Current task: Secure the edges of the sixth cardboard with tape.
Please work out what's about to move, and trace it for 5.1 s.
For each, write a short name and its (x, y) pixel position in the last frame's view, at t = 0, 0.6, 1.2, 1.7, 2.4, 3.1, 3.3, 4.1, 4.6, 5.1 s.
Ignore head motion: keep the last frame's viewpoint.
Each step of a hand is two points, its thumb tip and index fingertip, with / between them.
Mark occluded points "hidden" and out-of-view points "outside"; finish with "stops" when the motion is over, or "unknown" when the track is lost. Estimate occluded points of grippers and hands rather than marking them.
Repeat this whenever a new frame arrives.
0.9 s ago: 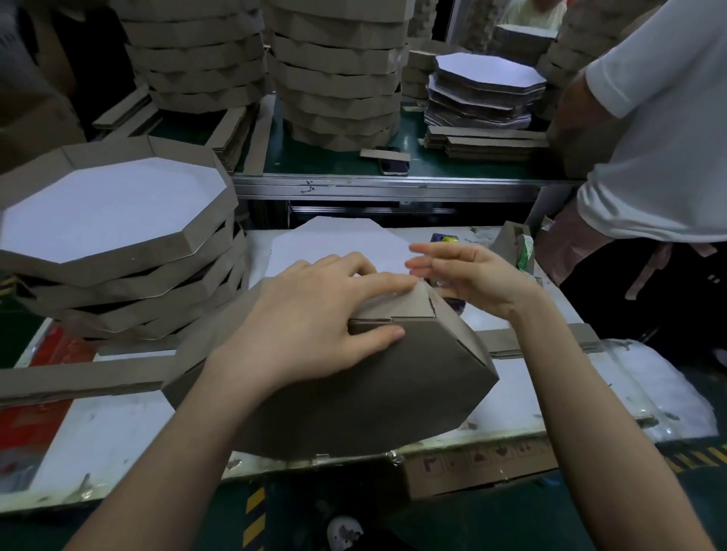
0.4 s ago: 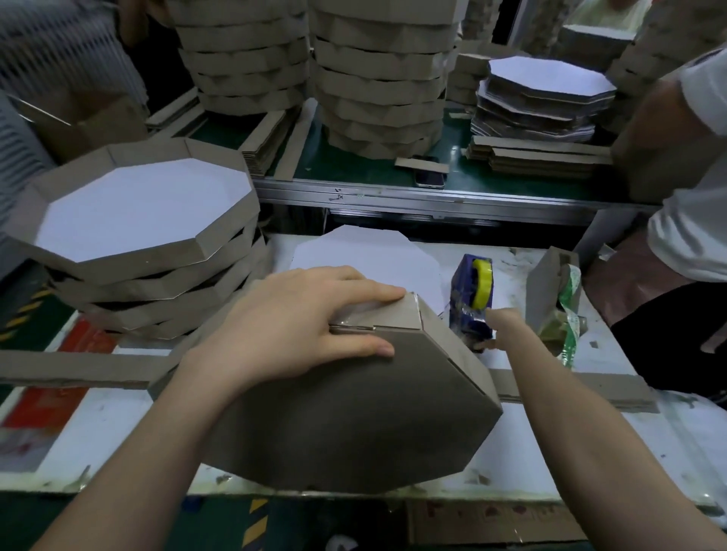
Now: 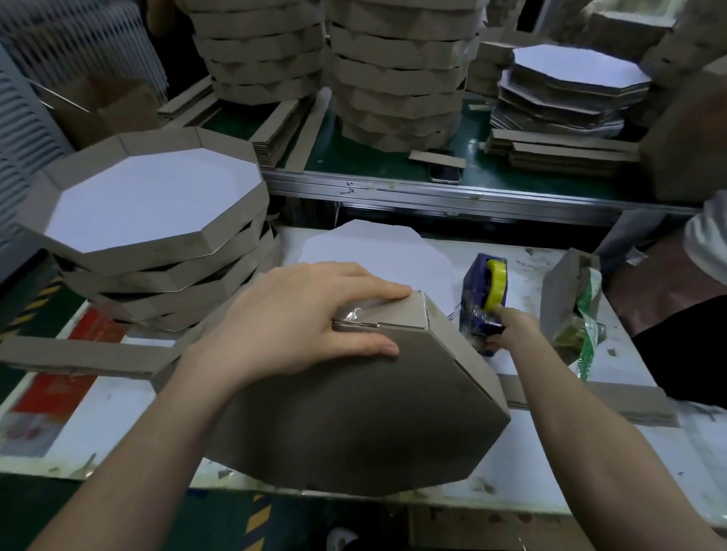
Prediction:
octagonal brown cardboard tray: (335, 394) (330, 387) (321, 404) (308, 427) (289, 437) (282, 444) (283, 442) (284, 437) (297, 433) (291, 441)
piece of clear tape: hidden hidden hidden (397, 301) (427, 309) (390, 355) (395, 358) (394, 360) (424, 371) (406, 370)
left hand: (407, 345)/(419, 279) (403, 343)/(415, 282) (391, 371)/(399, 267) (391, 396)/(386, 300) (376, 403)/(390, 307) (372, 419)/(354, 336) (374, 409)/(375, 338) (370, 409)/(369, 355) (369, 409)/(409, 356) (371, 423)/(363, 365)
right hand: (485, 308)/(492, 318) (498, 348)/(501, 354) (450, 266)/(429, 256) (392, 327)/(393, 283) (462, 287)/(451, 311) (405, 334)/(409, 375) (411, 340)/(416, 382) (402, 363)/(481, 382) (431, 382)/(416, 365) (410, 323)/(402, 376)

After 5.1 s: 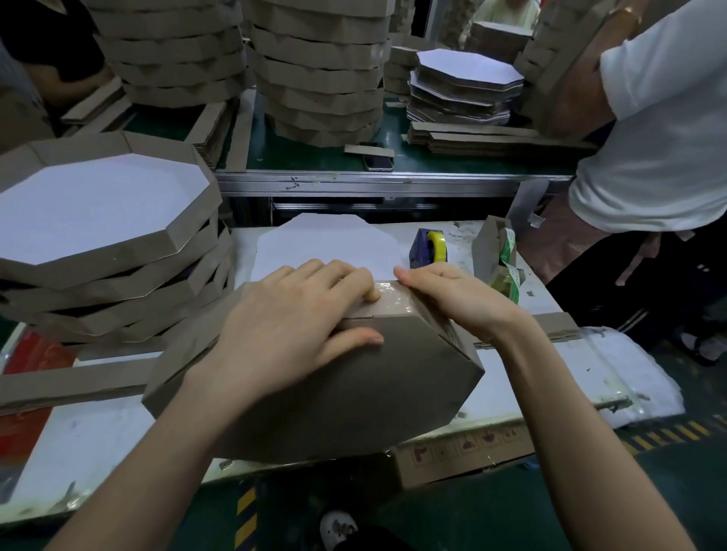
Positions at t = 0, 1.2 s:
octagonal brown cardboard tray: (318, 373) (52, 85)
left hand: (388, 330)/(367, 299) (95, 145)/(55, 56)
right hand: (394, 266)/(393, 310) (100, 159)/(110, 122)

